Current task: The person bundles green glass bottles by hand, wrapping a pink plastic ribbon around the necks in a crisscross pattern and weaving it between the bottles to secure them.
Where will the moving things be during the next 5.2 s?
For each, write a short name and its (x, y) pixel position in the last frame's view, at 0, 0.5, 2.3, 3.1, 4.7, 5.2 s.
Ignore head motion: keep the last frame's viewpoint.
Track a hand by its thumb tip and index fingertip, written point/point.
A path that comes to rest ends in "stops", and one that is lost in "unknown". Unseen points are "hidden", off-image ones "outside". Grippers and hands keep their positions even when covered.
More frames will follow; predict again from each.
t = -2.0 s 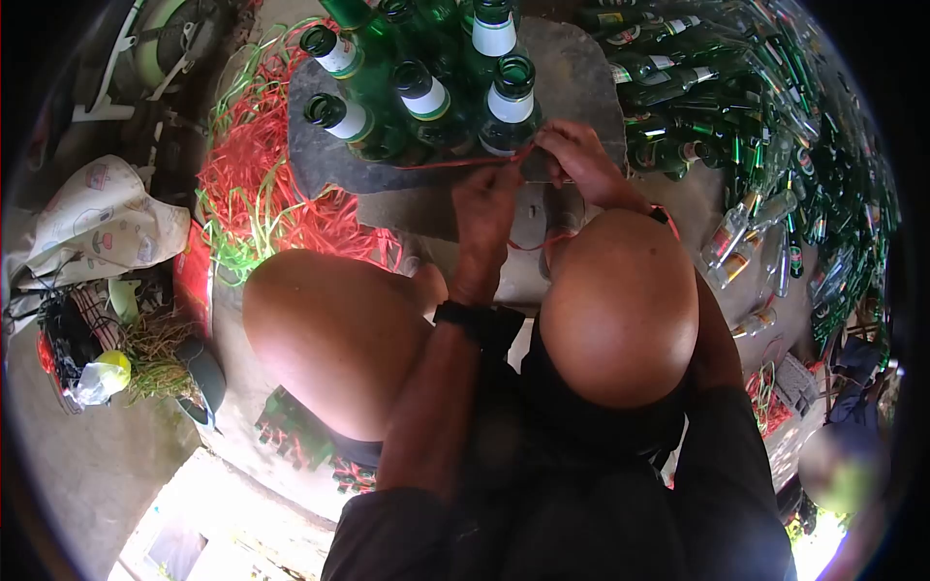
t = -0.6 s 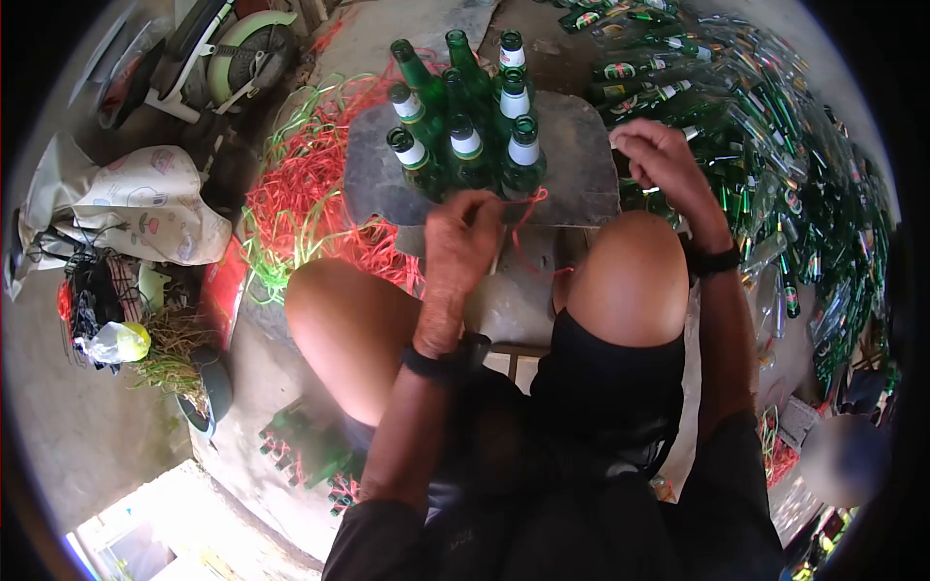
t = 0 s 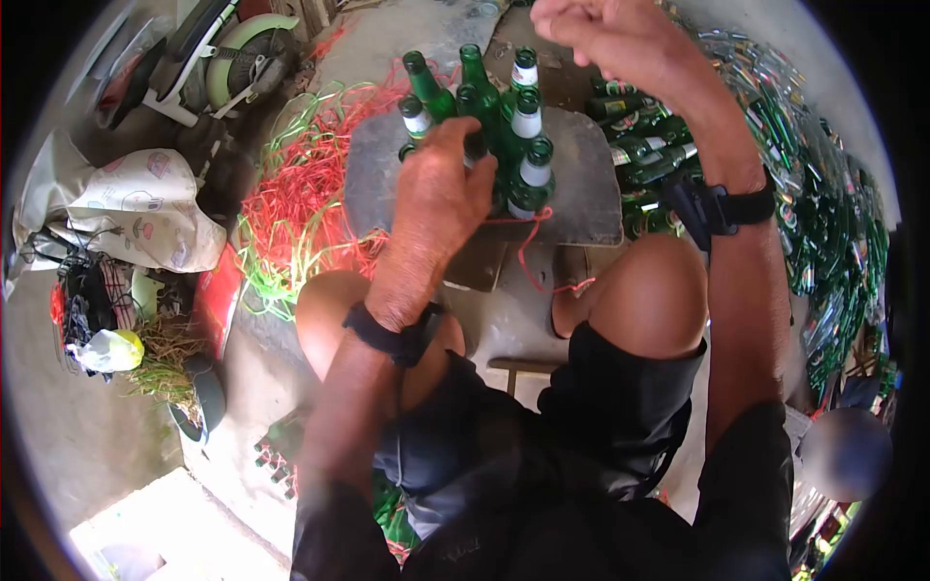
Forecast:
plain-necked green bottle: (478, 78) (478, 78) (478, 78) (476, 81) (488, 98) (489, 99)
left hand: (488, 157)/(473, 121) (486, 163)/(473, 127) (490, 159)/(472, 139) (491, 159)/(481, 145) (498, 161)/(486, 146) unknown
right hand: (543, 22)/(543, 28) (736, 200)/(737, 194) outside (469, 72)/(474, 49) (472, 70)/(482, 53) unknown

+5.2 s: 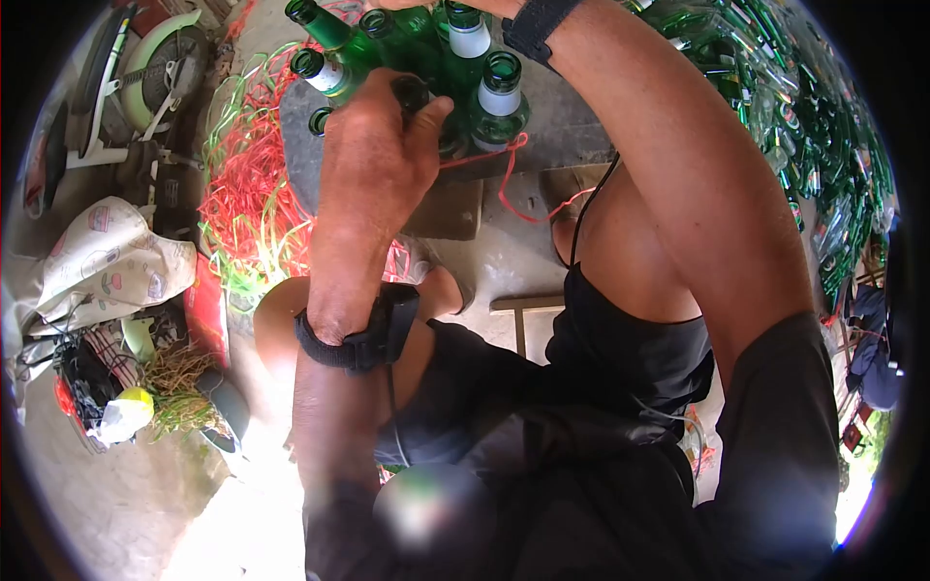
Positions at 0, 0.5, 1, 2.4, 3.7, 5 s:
green bottle with white neck label: (423, 122) (424, 130) (410, 131) (411, 136) (411, 138) (411, 151)
plain-necked green bottle: (412, 22) (413, 23) (388, 5) (380, 2) (380, 2) outside
plain-necked green bottle: (398, 48) (398, 48) (398, 48) (398, 48) (398, 48) (392, 74)

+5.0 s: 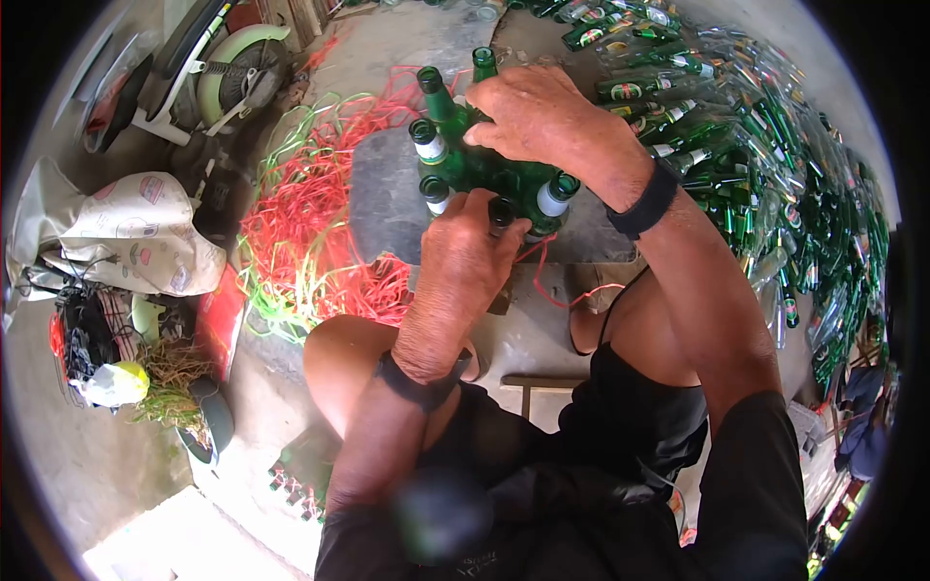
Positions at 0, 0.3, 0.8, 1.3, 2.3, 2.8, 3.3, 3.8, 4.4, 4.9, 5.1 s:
green bottle with white neck label: (498, 228) (500, 227) (499, 227) (499, 227) (506, 228) (531, 236) stops
plain-necked green bottle: (484, 160) (486, 163) (485, 173) (488, 176) (492, 174) (491, 182) (503, 179) (511, 178) (520, 176) stops
left hand: (520, 222)/(496, 200) (520, 224)/(496, 204) (519, 223)/(495, 204) (521, 222)/(494, 199) (523, 223)/(486, 182) (484, 164)/(469, 117) (467, 165)/(470, 113) (508, 164)/(491, 123) (502, 171)/(489, 126) stops
right hand: (476, 127)/(487, 102) (493, 133)/(485, 113) (487, 149)/(486, 128) (496, 169)/(501, 149) (514, 159)/(497, 140) (485, 165)/(486, 148) (494, 166)/(487, 151) (510, 139)/(501, 120) (727, 94)/(726, 98) (686, 227)/(698, 213) (677, 232)/(687, 223)

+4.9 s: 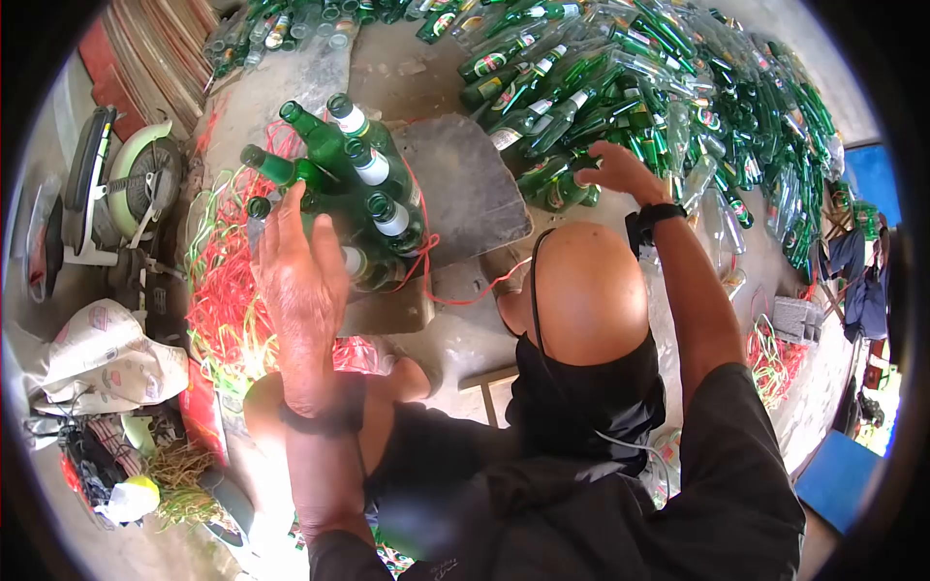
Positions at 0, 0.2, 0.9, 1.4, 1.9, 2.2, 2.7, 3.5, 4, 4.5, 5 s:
green bottle with oval label: (570, 186) (567, 189) (580, 176) (560, 57) (228, 82) (172, 145) (218, 157) (262, 157) (268, 160) (299, 180) (300, 181)
right hand: (578, 176)/(591, 156) (572, 185)/(582, 171) (597, 152)/(612, 150) (608, 0)/(638, 22) unknown

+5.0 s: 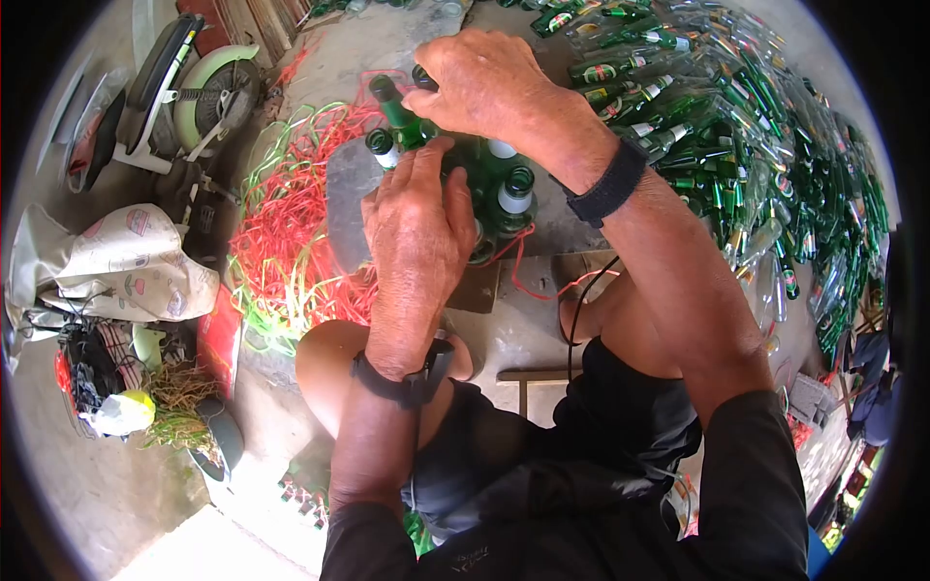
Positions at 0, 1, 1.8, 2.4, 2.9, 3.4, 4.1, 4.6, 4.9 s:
right hand: (416, 93)/(442, 75) (432, 109)/(440, 87) (427, 113)/(435, 91) (428, 122)/(436, 96) (433, 122)/(447, 96) (415, 62)/(419, 35) (410, 103)/(405, 73) (477, 56)/(484, 40) (532, 64)/(528, 55)

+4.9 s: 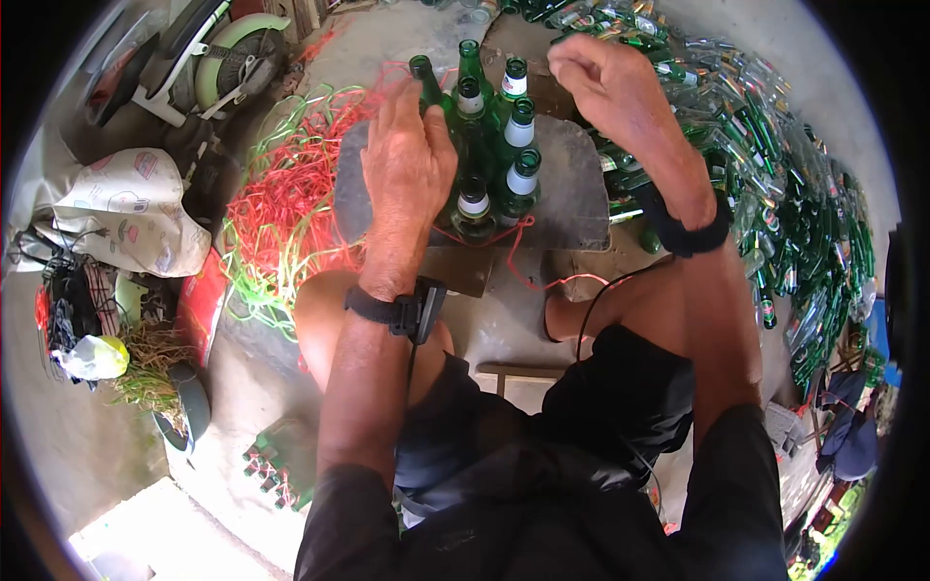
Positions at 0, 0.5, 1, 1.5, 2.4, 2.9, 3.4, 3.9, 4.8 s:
pink plastic ribbon: (523, 222) (523, 222) (525, 226) (525, 227) (544, 189) (531, 166) (526, 154) (554, 164) (539, 197)
left hand: (435, 110)/(418, 84) (401, 125)/(378, 103) (410, 137)/(404, 125) (471, 171)/(469, 156) (545, 211)/(507, 161) (538, 182)/(516, 156) (531, 179)/(519, 158) (534, 182)/(517, 160) (536, 207)/(500, 163)
right hand: (560, 66)/(558, 58) (520, 273)/(533, 256) (531, 261)/(539, 267) (561, 209)/(573, 216) (556, 170)/(571, 171) (533, 141)/(546, 142) (525, 130)/(549, 127) (557, 155)/(572, 154) (556, 210)/(558, 205)

